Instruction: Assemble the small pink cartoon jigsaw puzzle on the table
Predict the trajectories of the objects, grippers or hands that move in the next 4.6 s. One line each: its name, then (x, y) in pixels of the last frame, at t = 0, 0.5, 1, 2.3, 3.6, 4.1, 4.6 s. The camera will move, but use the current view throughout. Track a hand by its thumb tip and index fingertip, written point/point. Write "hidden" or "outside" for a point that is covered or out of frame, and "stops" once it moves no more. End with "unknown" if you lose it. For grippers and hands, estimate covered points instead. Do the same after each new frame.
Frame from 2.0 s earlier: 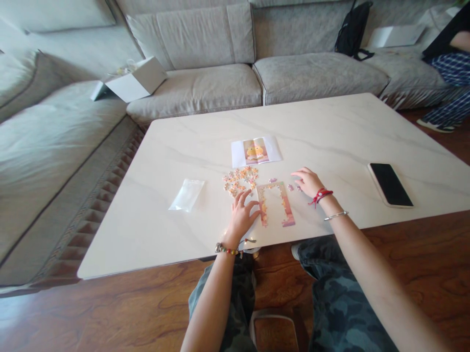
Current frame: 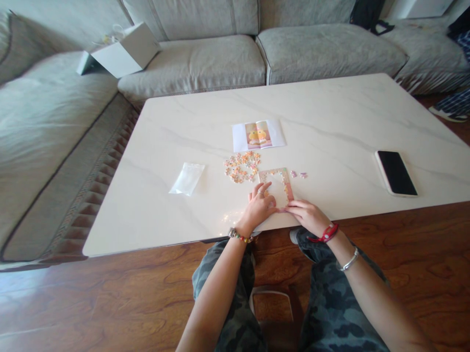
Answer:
purple edge puzzle piece: (303, 175) (303, 175) (303, 175) (303, 175) (304, 176) (306, 187) (278, 205)
left hand: (278, 210)/(274, 208) (277, 211)/(272, 205) (276, 211)/(272, 204) (263, 201)/(263, 189) stops
right hand: (291, 212)/(281, 213) (290, 216)/(282, 216) (293, 216)/(280, 214) (290, 205)/(284, 194) (303, 178)/(300, 177) (304, 189)/(306, 188) (279, 204)/(278, 202)

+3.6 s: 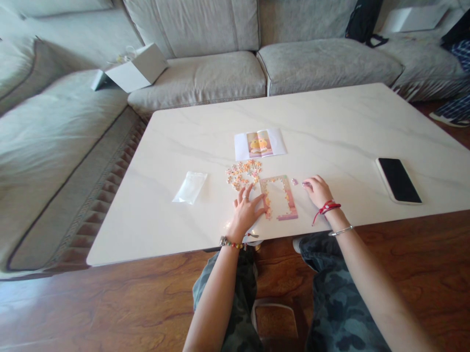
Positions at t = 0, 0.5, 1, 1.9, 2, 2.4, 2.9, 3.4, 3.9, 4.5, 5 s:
purple edge puzzle piece: (305, 184) (307, 195) (280, 214) (277, 218) (277, 218) (277, 218) (276, 218) (275, 217) (275, 217) (275, 217) hidden
purple edge puzzle piece: (295, 181) (295, 181) (295, 181) (295, 181) (295, 181) (295, 181) (295, 181) (295, 181) (295, 181) (302, 188) (278, 211)
left hand: (265, 210)/(264, 196) (265, 210)/(264, 195) (265, 211)/(264, 196) (274, 222)/(273, 214) (275, 222)/(274, 215) (275, 222)/(274, 215) (275, 222)/(274, 216) (264, 214)/(265, 209) (265, 213)/(265, 203) (266, 212)/(265, 197) (265, 210)/(264, 196)
right hand: (304, 186)/(301, 185) (306, 198)/(308, 196) (280, 213)/(280, 211) (283, 217)/(279, 217) (284, 218)/(281, 219) (284, 217)/(282, 220) (283, 221)/(274, 219) (284, 224)/(275, 223) (289, 213)/(281, 212) (299, 192)/(300, 191) (281, 215)/(277, 212)

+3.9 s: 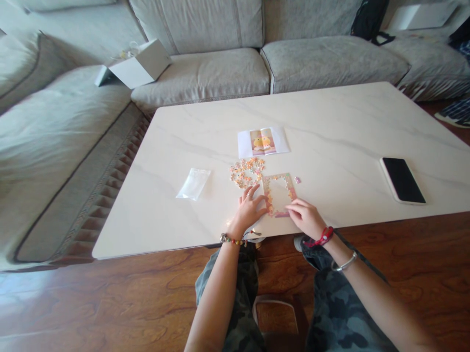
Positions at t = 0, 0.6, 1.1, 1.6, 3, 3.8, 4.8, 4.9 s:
purple edge puzzle piece: (298, 180) (305, 186) (281, 208) (270, 211) (271, 215) stops
right hand: (292, 210)/(284, 209) (302, 190)/(303, 189) (284, 212)/(279, 210) (272, 212)/(270, 214) (276, 214)/(274, 215) (278, 216)/(273, 218) (283, 214)/(279, 215) (283, 213)/(278, 213)

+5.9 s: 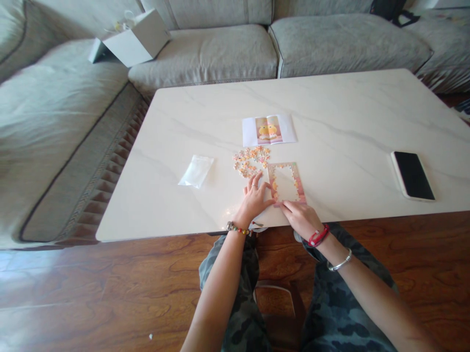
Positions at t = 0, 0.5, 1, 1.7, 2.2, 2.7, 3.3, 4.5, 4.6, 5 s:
left hand: (274, 202)/(270, 190) (250, 180)/(246, 175) (266, 186)/(260, 175) (279, 203)/(275, 180) (282, 203)/(278, 179) (276, 200)/(271, 175) (277, 197)/(276, 179) (274, 195)/(268, 169) (264, 189)/(256, 168) (240, 197)/(239, 188)
right hand: (286, 210)/(279, 208) (288, 209)/(279, 204) (288, 210)/(275, 206) (287, 203)/(282, 202) (290, 205)/(281, 204) (292, 209)/(279, 204) (300, 194)/(298, 176) (300, 186)/(296, 166) (311, 181)/(308, 166) (333, 205)/(327, 202)

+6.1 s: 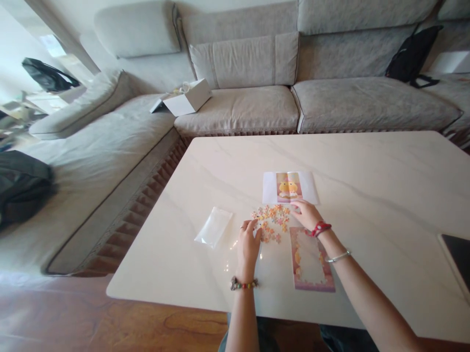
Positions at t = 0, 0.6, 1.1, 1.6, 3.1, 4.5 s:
left hand: (257, 231)/(258, 223) (257, 234)/(262, 227) (261, 231)/(261, 226) (256, 229)/(256, 226) (257, 228)/(255, 221) (259, 211)/(259, 208)
right hand: (288, 212)/(287, 204) (300, 218)/(300, 213) (323, 237)/(320, 227) (323, 246)/(319, 235) (316, 245)/(312, 241) (341, 240)/(335, 236)

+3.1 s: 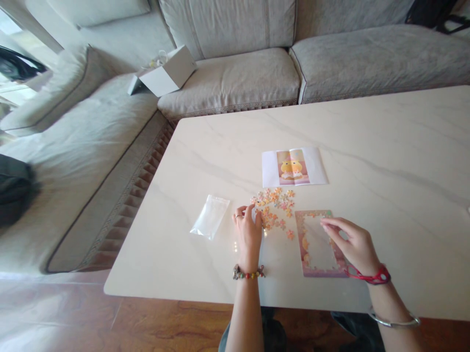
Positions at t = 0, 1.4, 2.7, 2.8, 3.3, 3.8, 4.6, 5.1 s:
left hand: (257, 214)/(255, 206) (259, 196)/(259, 191) (278, 216)/(280, 218) (266, 215)/(268, 216) (244, 213)/(245, 207) (249, 215)/(252, 209) (255, 219)/(258, 213) (258, 220)/(258, 218)
right hand: (327, 230)/(321, 225) (356, 221)/(347, 217) (332, 222)/(328, 223) (337, 221)/(332, 222) (338, 224)/(335, 224) (300, 213)/(298, 213) (274, 222)/(271, 216) (269, 223)/(268, 222)

